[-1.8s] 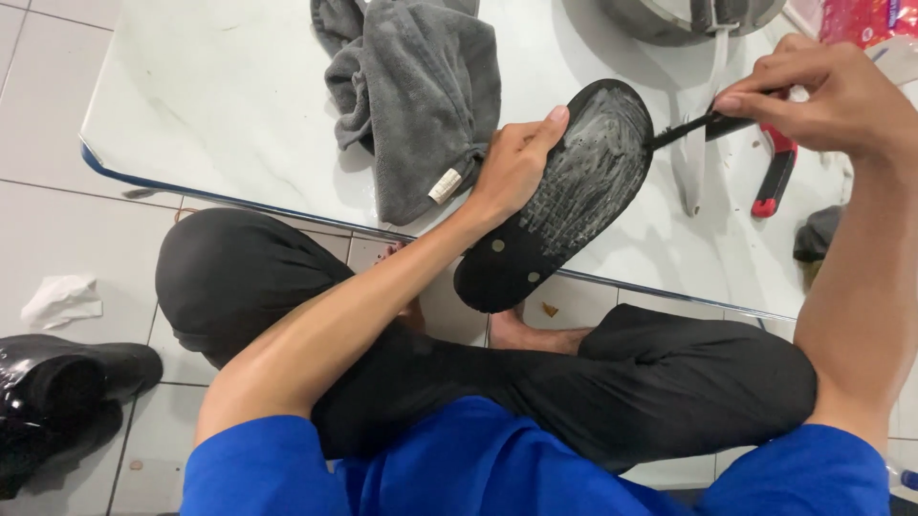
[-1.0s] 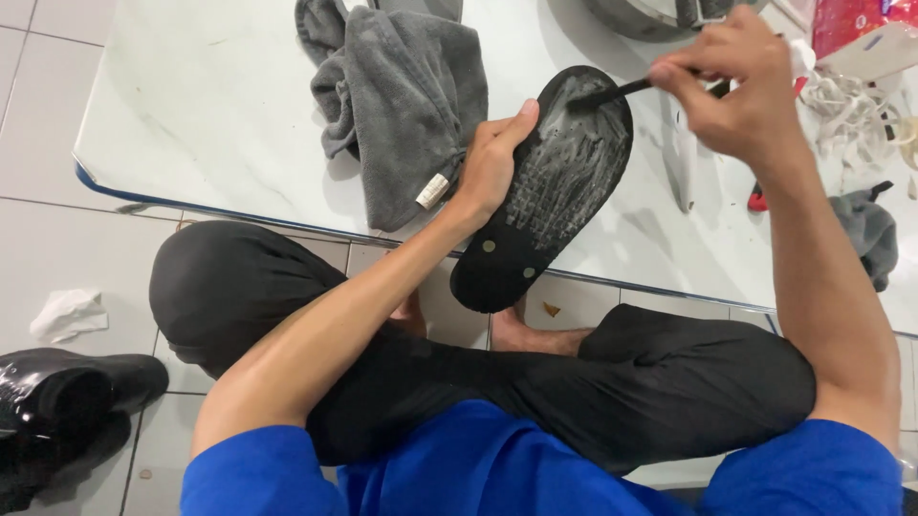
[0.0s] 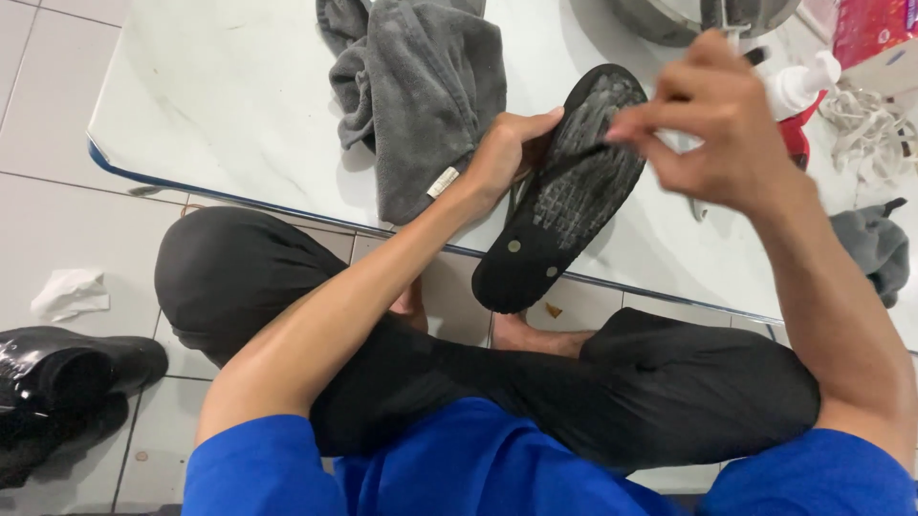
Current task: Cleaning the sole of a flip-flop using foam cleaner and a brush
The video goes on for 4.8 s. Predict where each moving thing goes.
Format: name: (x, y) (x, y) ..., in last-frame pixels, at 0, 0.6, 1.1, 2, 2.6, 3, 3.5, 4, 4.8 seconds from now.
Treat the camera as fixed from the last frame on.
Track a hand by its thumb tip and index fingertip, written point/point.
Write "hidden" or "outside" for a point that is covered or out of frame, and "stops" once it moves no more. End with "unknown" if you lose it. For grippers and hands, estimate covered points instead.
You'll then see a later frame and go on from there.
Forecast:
black flip-flop: (565, 186) (568, 185) (573, 181) (574, 185) (579, 184) (569, 184) (567, 186) (560, 179) (548, 167)
small black brush: (610, 143) (667, 102) (643, 116) (650, 78) (654, 77) (703, 97) (614, 178) (646, 153) (623, 158)
left hand: (553, 113)/(576, 148) (554, 108)/(572, 150) (552, 103)/(574, 146) (555, 109)/(565, 159) (558, 105)/(563, 157) (549, 104)/(562, 152) (547, 104)/(531, 156) (534, 94)/(521, 149) (557, 105)/(551, 110)
right hand: (620, 123)/(627, 123) (670, 98)/(674, 88) (641, 121)/(639, 115) (661, 69)/(665, 61) (667, 66)/(673, 60) (711, 86)/(713, 77) (618, 173)/(615, 165) (660, 140)/(661, 134) (630, 151)/(630, 144)

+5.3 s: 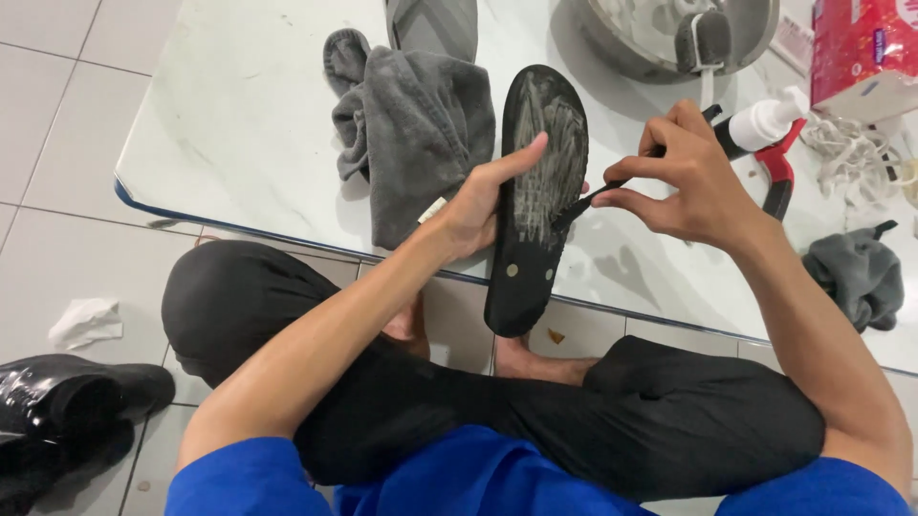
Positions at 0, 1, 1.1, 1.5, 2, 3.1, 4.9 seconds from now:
black flip-flop: (539, 198) (540, 200) (540, 196) (531, 196) (538, 198) (539, 192) (571, 193)
small black brush: (620, 181) (655, 160) (657, 139) (670, 110) (647, 134) (678, 56) (758, 101)
left hand: (539, 144)/(578, 161) (517, 124)/(591, 155) (522, 127)/(592, 159) (517, 126)/(588, 157) (522, 130)/(586, 158) (524, 130)/(589, 153) (520, 125)/(578, 116)
right hand: (595, 205)/(606, 185) (630, 172)/(654, 152) (628, 167)/(652, 147) (626, 141)/(658, 124) (604, 165)/(631, 146) (638, 76)/(666, 65) (702, 109)/(737, 105)

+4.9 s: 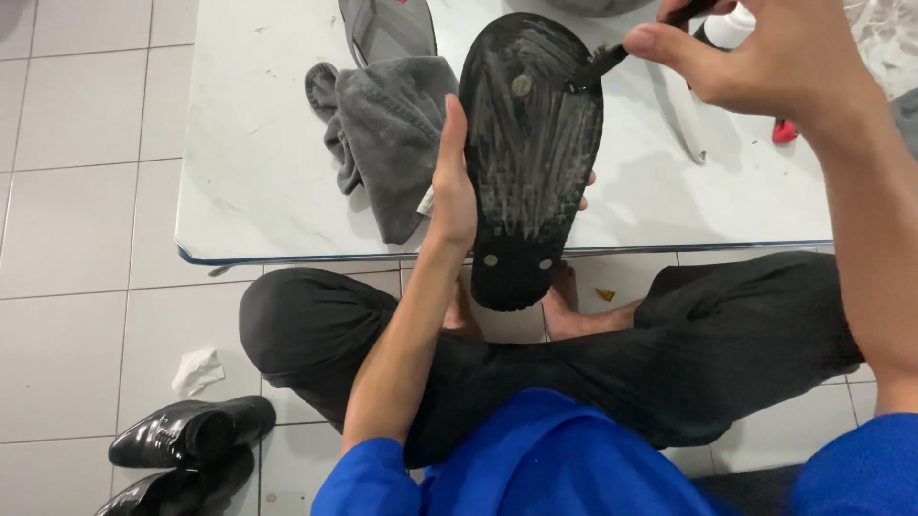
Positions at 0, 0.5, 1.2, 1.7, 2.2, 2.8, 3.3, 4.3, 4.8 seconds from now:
black flip-flop: (528, 161) (524, 165) (521, 168) (526, 159) (518, 160) (535, 181) (546, 191) (557, 190) (562, 198)
small black brush: (680, 16) (628, 118) (673, 77) (599, 151) (615, 132) (606, 115) (620, 79) (679, 34) (644, 52)
left hand: (455, 116)/(516, 89) (451, 115)/(491, 82) (447, 105)/(533, 93) (450, 112)/(487, 74) (452, 110)/(501, 77) (482, 117)/(555, 107) (508, 126)/(586, 148) (518, 126)/(594, 146) (528, 133)/(591, 149)
right hand: (630, 42)/(662, 26) (603, 127)/(631, 116) (618, 115)/(655, 100) (580, 163)/(608, 143) (579, 168)/(611, 152) (571, 138)/(597, 123) (569, 111)/(610, 102) (615, 62)/(657, 57) (596, 84)/(631, 72)

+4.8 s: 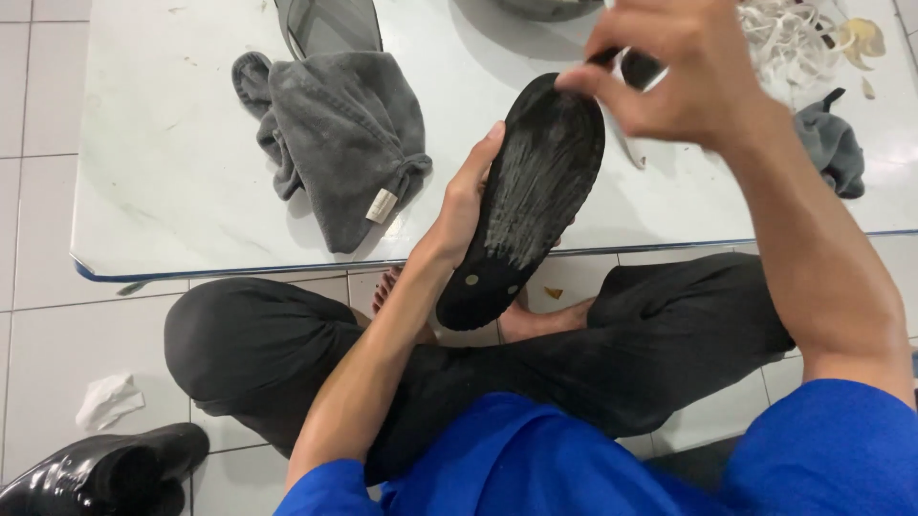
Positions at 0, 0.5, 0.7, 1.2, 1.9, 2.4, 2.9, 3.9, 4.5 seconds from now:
black flip-flop: (528, 201) (534, 204) (536, 202) (521, 196) (114, 144) (140, 164) (156, 138) (341, 190) (390, 170)
small black brush: (610, 54) (628, 49) (670, 39) (692, 53) (555, 91) (415, 56) (412, 103) (403, 241) outside
gray towel with label: (341, 140) (341, 140) (341, 140) (341, 140) (341, 140) (341, 140) (341, 140) (357, 96) (418, 42)
left hand: (494, 133)/(555, 151) (498, 140)/(550, 158) (499, 141)/(550, 157) (478, 131)/(534, 146) outside outside outside (227, 97)/(317, 64) (299, 110)/(379, 71)
right hand: (562, 84)/(596, 74) (585, 74)/(617, 63) (628, 72)/(656, 58) (640, 84)/(672, 69) (538, 136)/(548, 96) (407, 64)/(400, 61) unknown

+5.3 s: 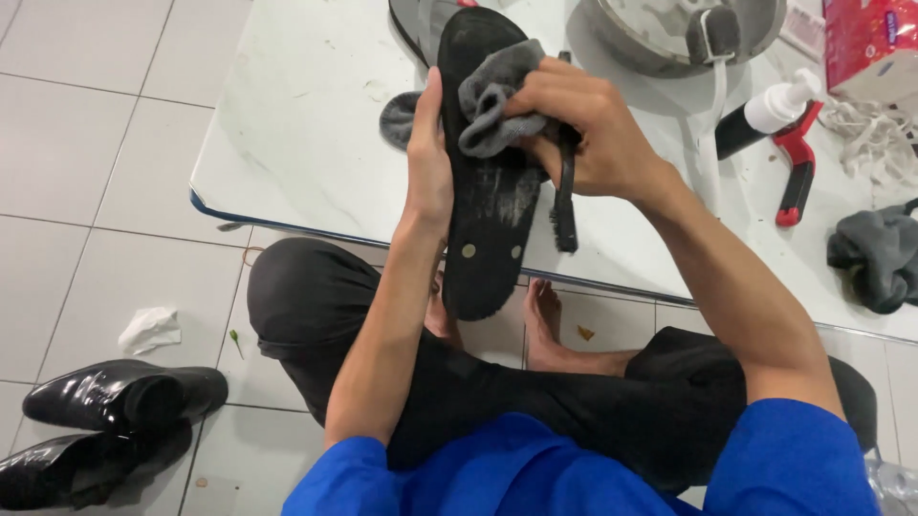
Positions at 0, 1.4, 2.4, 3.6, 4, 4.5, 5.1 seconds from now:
black flip-flop: (491, 169) (501, 149) (462, 155) (502, 158) (491, 159) (383, 94) (449, 124)
small black brush: (567, 161) (637, 87) (603, 216) (568, 170) (546, 277) (563, 189) (581, 96)
gray towel with label: (499, 100) (578, 98) (542, 175) (537, 99) (521, 182) (536, 104) (528, 171)
left hand: (439, 90)/(493, 76) (443, 79)/(472, 47) (381, 73)/(421, 49) (423, 90)/(483, 64) (424, 96)/(473, 79) (283, 101)/(286, 52) (359, 93)/(382, 48)
right hand: (526, 149)/(507, 128) (587, 48)/(554, 23) (576, 187)/(543, 191) (552, 111)/(540, 98) (523, 223)/(489, 201) (563, 7)/(567, 35) (562, 132)/(532, 103)

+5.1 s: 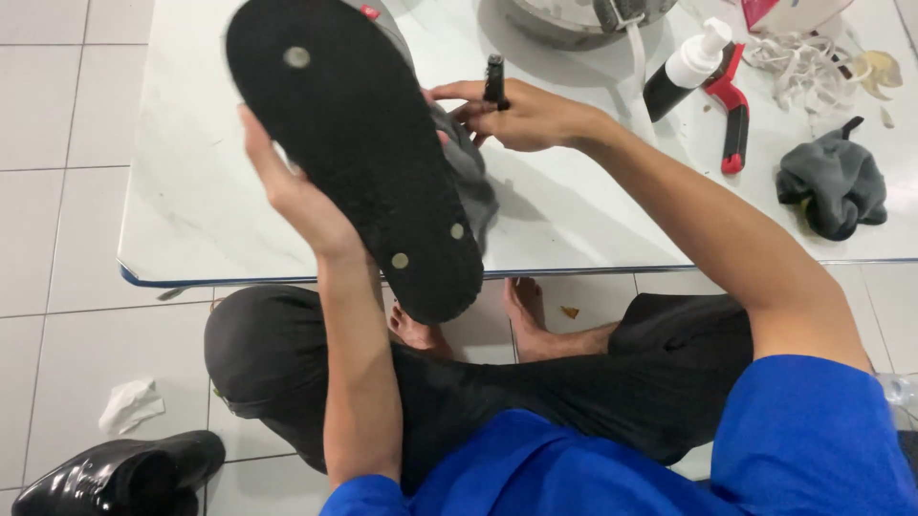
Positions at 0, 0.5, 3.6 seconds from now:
black flip-flop: (361, 149) (493, 178) (527, 179)
small black brush: (495, 86) (641, 50) hidden
gray towel with label: (465, 172) (366, 151) (366, 151)
left hand: (252, 142)/(272, 88) (410, 116)/(514, 109) (504, 144)/(508, 146)
right hand: (485, 127)/(449, 104) (646, 62)/(642, 31) unknown

